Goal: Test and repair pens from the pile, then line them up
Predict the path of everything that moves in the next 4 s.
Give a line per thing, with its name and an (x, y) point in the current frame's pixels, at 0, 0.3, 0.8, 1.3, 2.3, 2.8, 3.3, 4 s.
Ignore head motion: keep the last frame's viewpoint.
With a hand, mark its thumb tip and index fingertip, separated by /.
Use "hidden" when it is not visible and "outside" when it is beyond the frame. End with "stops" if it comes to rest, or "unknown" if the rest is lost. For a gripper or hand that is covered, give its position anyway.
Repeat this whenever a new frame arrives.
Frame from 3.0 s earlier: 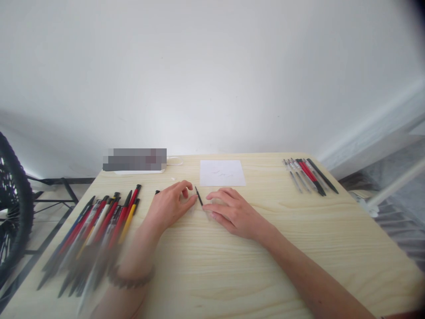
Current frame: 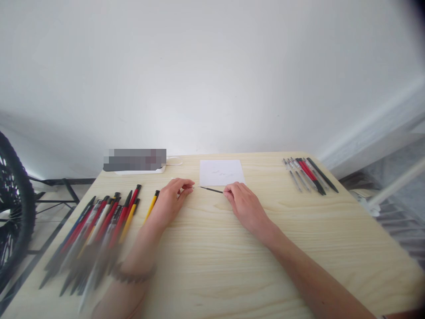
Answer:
left hand: (191, 189)/(194, 186) (191, 189)/(194, 188) (192, 191)/(196, 189) (194, 193)/(198, 190) (187, 196)/(198, 179) (196, 197)/(192, 180) (193, 192)/(193, 188) (191, 187)/(194, 184)

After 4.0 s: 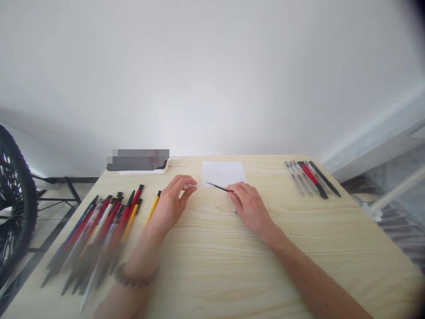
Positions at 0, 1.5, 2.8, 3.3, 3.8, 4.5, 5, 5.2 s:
clear pen with grey grip: (190, 186) (202, 191) (197, 189) (195, 186) (190, 183) (200, 189) (207, 194) (206, 193)
black ink refill: (222, 188) (216, 196) (211, 192) (208, 189) (206, 185) (214, 192) (221, 197) (220, 197)
clear pen barrel with clicker: (236, 211) (236, 211) (236, 211) (241, 205) (240, 195) (234, 199) stops
left hand: (194, 188)/(196, 185) (212, 195)/(209, 189) (210, 193)/(208, 190) (208, 190)/(205, 186) (204, 187)/(201, 182) (212, 194)/(212, 190) (218, 201)/(215, 194) (218, 202)/(216, 194)
right hand: (230, 193)/(225, 192) (223, 201)/(227, 202) (232, 196)/(232, 190) (238, 197)/(240, 201) (236, 198)/(229, 185) (232, 200)/(224, 194) (230, 203)/(225, 199) (230, 204)/(225, 199)

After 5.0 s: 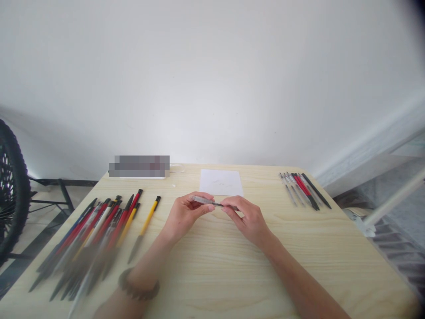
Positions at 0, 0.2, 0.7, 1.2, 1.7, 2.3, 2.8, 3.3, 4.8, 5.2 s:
clear pen with grey grip: (205, 200) (204, 200) (196, 193) (198, 197) (203, 195) (209, 196) stops
black ink refill: (218, 204) (217, 204) (212, 197) (212, 200) (210, 197) hidden hidden hidden hidden hidden
left hand: (215, 208)/(212, 200) (215, 208)/(213, 201) (209, 199)/(206, 194) (209, 202)/(207, 196) (208, 199)/(205, 194) (208, 199)/(206, 193) (206, 196)/(205, 192) (207, 198)/(206, 193) (202, 192)/(203, 189) (204, 193)/(206, 190)
right hand: (227, 210)/(222, 206) (226, 211)/(221, 205) (226, 207)/(227, 201) (235, 202)/(231, 210) (230, 204)/(225, 201) (229, 204)/(228, 198) (228, 205)/(225, 194) (229, 204)/(228, 197) (229, 204)/(226, 200) (229, 205)/(223, 204)

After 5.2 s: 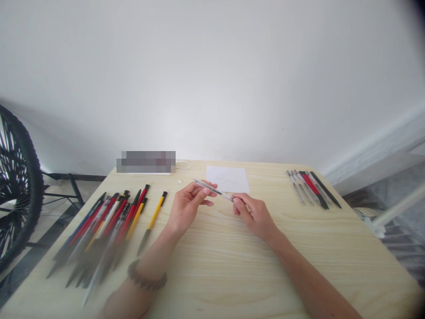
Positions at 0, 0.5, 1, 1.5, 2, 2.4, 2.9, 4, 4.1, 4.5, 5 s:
clear pen with grey grip: (216, 191) (217, 192) (218, 190) (220, 192) (223, 189) (221, 192) (228, 197) (239, 195) (241, 195) (254, 195) (257, 194)
left hand: (211, 189)/(213, 186) (203, 184)/(205, 182) (201, 183)/(204, 177) (203, 184)/(208, 181) (202, 185)/(201, 184) (202, 186)/(201, 187) (218, 202)/(218, 199) (221, 204)/(221, 201) (221, 205)/(221, 203) (218, 204)/(218, 198) (213, 204)/(213, 191)
right hand: (236, 202)/(230, 201) (235, 203)/(231, 200) (234, 204)/(231, 197) (237, 202)/(231, 200) (240, 197)/(239, 190) (241, 199)/(237, 194) (255, 187)/(245, 188) (271, 181)/(251, 188) (274, 181)/(248, 193) (289, 182)/(264, 199) (286, 180)/(266, 196)

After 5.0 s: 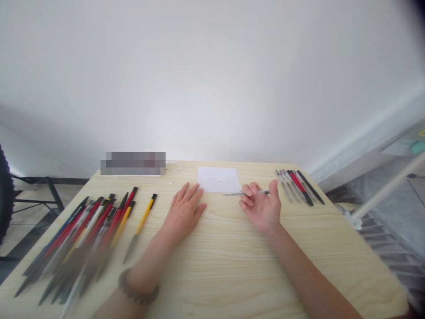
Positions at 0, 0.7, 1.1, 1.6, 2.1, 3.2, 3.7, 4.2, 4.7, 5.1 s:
clear pen with grey grip: (247, 193) (257, 191) (248, 196) (245, 197) (248, 195) (254, 197) (247, 195) (242, 193) (239, 191) (259, 184)
small white paper sheet: (218, 180) (216, 190) (218, 202) (218, 202) (218, 202) (218, 202) (214, 198) stops
left hand: (204, 205)/(204, 192) (208, 209)/(214, 200) (209, 211)/(215, 202) (210, 212)/(214, 202) (210, 212)/(214, 202) (208, 209)/(213, 199) (206, 207)/(210, 196) stops
right hand: (274, 179)/(255, 195) (240, 187)/(244, 187) (232, 194)/(236, 195) (230, 196)/(233, 198) (233, 193)/(237, 197) (238, 191)/(240, 192) (237, 196)/(235, 177) (238, 207)/(231, 185) (222, 212)/(231, 187) (256, 186)/(250, 173)

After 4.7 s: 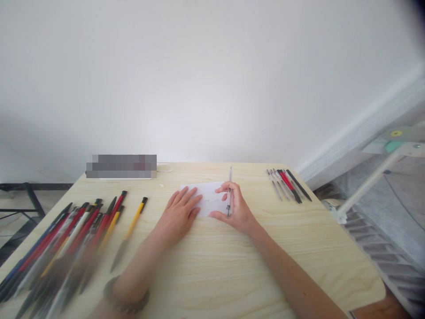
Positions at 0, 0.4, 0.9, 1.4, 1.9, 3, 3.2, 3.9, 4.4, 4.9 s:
clear pen with grey grip: (230, 191) (250, 185) (265, 175) (262, 179) (271, 178) (273, 178) (273, 178) (275, 185) stops
right hand: (214, 213)/(223, 188) (247, 186)/(241, 174) (260, 182)/(268, 181) (267, 187)/(267, 188) (270, 184)/(272, 184) (277, 184)/(279, 186) (277, 183)/(280, 185) (251, 185)/(253, 187) (223, 200)/(218, 195) (223, 200)/(218, 192)

